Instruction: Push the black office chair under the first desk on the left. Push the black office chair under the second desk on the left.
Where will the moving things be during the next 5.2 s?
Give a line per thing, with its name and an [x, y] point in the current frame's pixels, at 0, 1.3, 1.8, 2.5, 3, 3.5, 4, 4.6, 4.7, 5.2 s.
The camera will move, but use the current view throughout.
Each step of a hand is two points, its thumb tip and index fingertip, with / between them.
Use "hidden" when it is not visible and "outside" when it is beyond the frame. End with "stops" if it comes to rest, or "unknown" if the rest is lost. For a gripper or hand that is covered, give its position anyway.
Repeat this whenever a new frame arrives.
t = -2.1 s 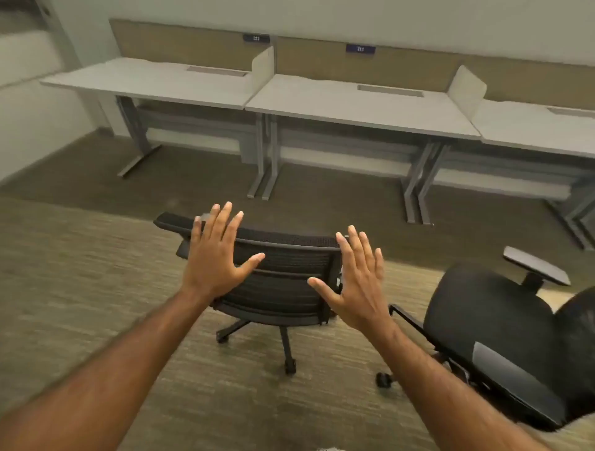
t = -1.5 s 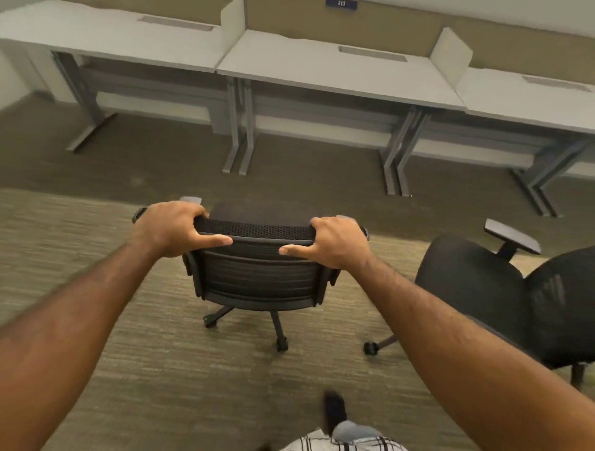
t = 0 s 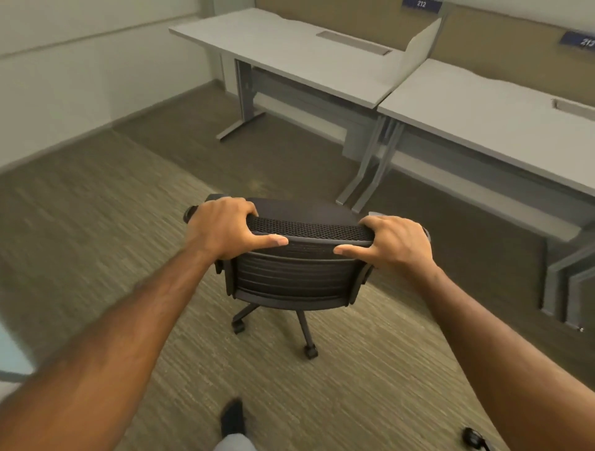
black mesh-back office chair: [296, 260] [210, 90] [184, 61] [181, 36] [165, 28] [156, 24] [154, 23] [154, 23] [154, 23] hidden
left hand: [283, 236]/[252, 220] [179, 61]/[180, 72] [165, 37]/[168, 46] [157, 14]/[159, 23] [149, 6]/[154, 17] [157, 7]/[164, 16] [187, 49]/[205, 41] [206, 130]/[239, 129] [206, 143]/[243, 148] [246, 241]/[284, 250]
right hand: [330, 242]/[357, 234] [219, 73]/[243, 86] [194, 43]/[216, 54] [173, 19]/[196, 37] [160, 13]/[183, 32] [168, 18]/[190, 25] [195, 68]/[218, 63] [199, 171]/[223, 182] [195, 190]/[217, 206] [186, 295]/[186, 342]

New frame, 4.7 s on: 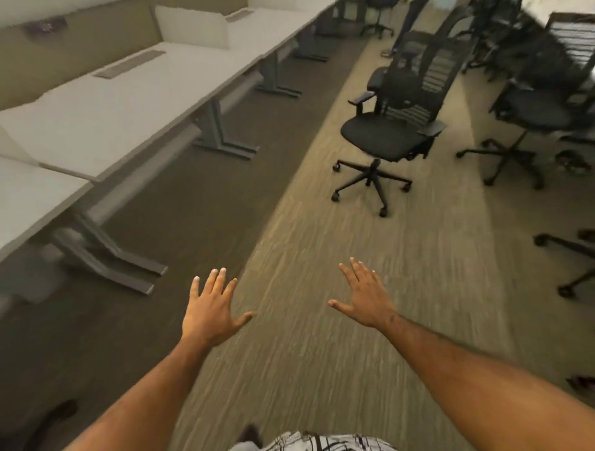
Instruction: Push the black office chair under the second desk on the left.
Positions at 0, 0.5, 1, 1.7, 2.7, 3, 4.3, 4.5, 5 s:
left hand: [256, 309]/[235, 277] [355, 239]/[347, 214] [429, 192]/[423, 177] [480, 142]/[469, 132] [482, 83]/[463, 80] [473, 67]/[450, 71] [466, 48]/[449, 44] [479, 43]/[458, 48] [480, 49]/[461, 66]
right hand: [329, 298]/[344, 260] [421, 259]/[448, 238] [489, 219]/[515, 205] [524, 152]/[539, 138] [511, 80]/[508, 68] [488, 64]/[482, 54] [447, 35]/[435, 31] [453, 38]/[439, 36] [474, 45]/[453, 55]

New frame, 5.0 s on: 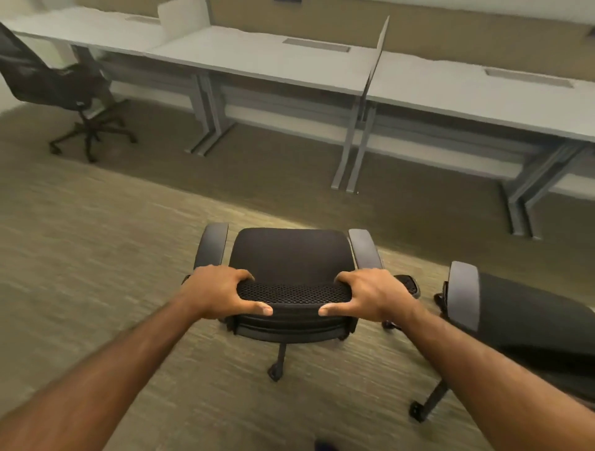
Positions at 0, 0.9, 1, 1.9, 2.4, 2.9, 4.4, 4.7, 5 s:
black mesh-back office chair: [290, 286] [274, 254] [271, 245] [258, 188] [248, 160] [238, 142] [226, 130] [226, 131] [228, 122]
left hand: [272, 307]/[256, 279] [241, 227]/[230, 217] [235, 212]/[228, 204] [213, 117]/[207, 121] [202, 86]/[193, 88] [186, 65]/[181, 70] [171, 45]/[171, 55] [176, 47]/[179, 51] [191, 57]/[202, 50]
right hand: [319, 310]/[342, 292] [280, 227]/[310, 220] [273, 211]/[301, 207] [234, 120]/[258, 128] [212, 85]/[234, 95] [193, 64]/[215, 77] [180, 47]/[202, 61] [192, 56]/[210, 54] [201, 67]/[221, 63]

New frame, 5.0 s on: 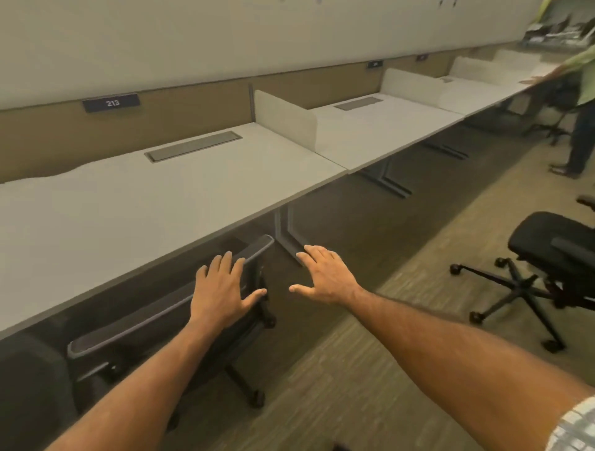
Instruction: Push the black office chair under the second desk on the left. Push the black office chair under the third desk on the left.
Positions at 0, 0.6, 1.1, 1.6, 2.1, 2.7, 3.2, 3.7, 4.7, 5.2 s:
black mesh-back office chair: [556, 253] [556, 253] [556, 253] [556, 253] [556, 253] [556, 253] [583, 253] [591, 253] [575, 228] [537, 205]
left hand: [264, 287]/[241, 257] [452, 323]/[419, 278] [567, 350]/[533, 305] outside outside outside outside outside outside outside
right hand: [290, 285]/[300, 252] [481, 334]/[490, 293] outside outside outside outside outside outside outside outside

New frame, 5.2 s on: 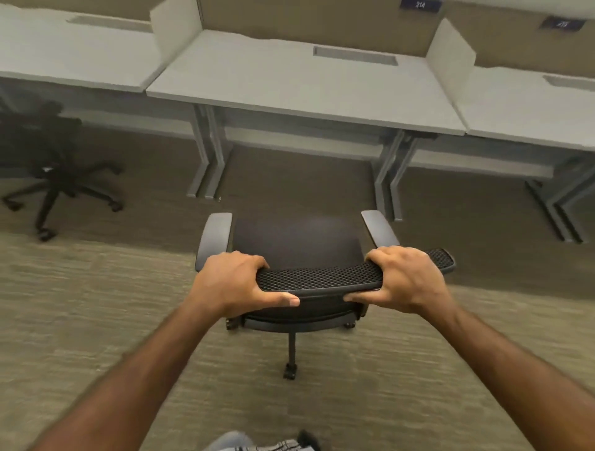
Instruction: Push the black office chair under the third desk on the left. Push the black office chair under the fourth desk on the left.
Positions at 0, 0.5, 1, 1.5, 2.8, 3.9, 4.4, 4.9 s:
black mesh-back office chair: [297, 274] [270, 219] [236, 166] [224, 133] [200, 92] [200, 92] hidden hidden
left hand: [299, 299]/[268, 273] [257, 192]/[244, 182] [202, 125]/[203, 124] [192, 91]/[193, 97] [180, 60]/[185, 58] outside outside outside
right hand: [347, 297]/[370, 267] [294, 194]/[319, 185] [237, 133]/[266, 133] [222, 93]/[247, 104] [210, 72]/[232, 79] outside outside outside

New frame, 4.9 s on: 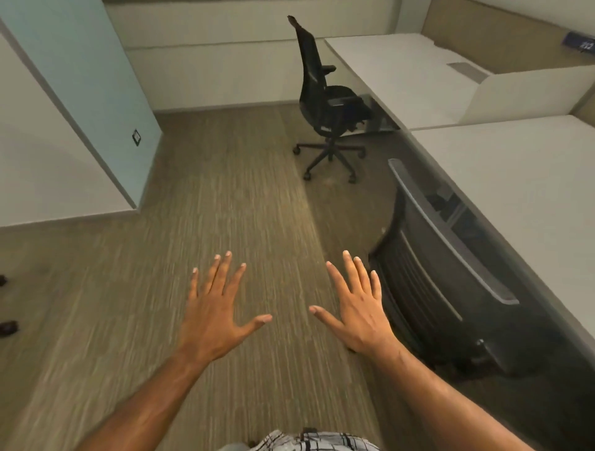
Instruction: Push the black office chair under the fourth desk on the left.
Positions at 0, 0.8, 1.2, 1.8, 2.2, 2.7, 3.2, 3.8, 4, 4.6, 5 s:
black mesh-back office chair: [327, 104] [327, 104] [327, 104] [327, 104] [327, 104] [327, 104] [326, 111] [323, 112] [321, 113] [319, 119] [327, 123]
left hand: [267, 309]/[238, 258] [231, 118]/[223, 98] [245, 91]/[239, 75] [252, 59]/[258, 47] [270, 41]/[281, 30] [290, 30]/[303, 19] [290, 24]/[306, 26] [285, 20]/[296, 29] [284, 20]/[294, 29] [284, 20]/[296, 30] [294, 23]/[306, 32]
right hand: [310, 298]/[328, 254] [255, 121]/[270, 105] [253, 83]/[265, 76] [258, 54]/[273, 51] [274, 41]/[292, 41] [294, 28]/[310, 29] [297, 22]/[308, 35] [289, 24]/[299, 37] [288, 25]/[297, 38] [286, 27]/[295, 41] [293, 27]/[304, 42]

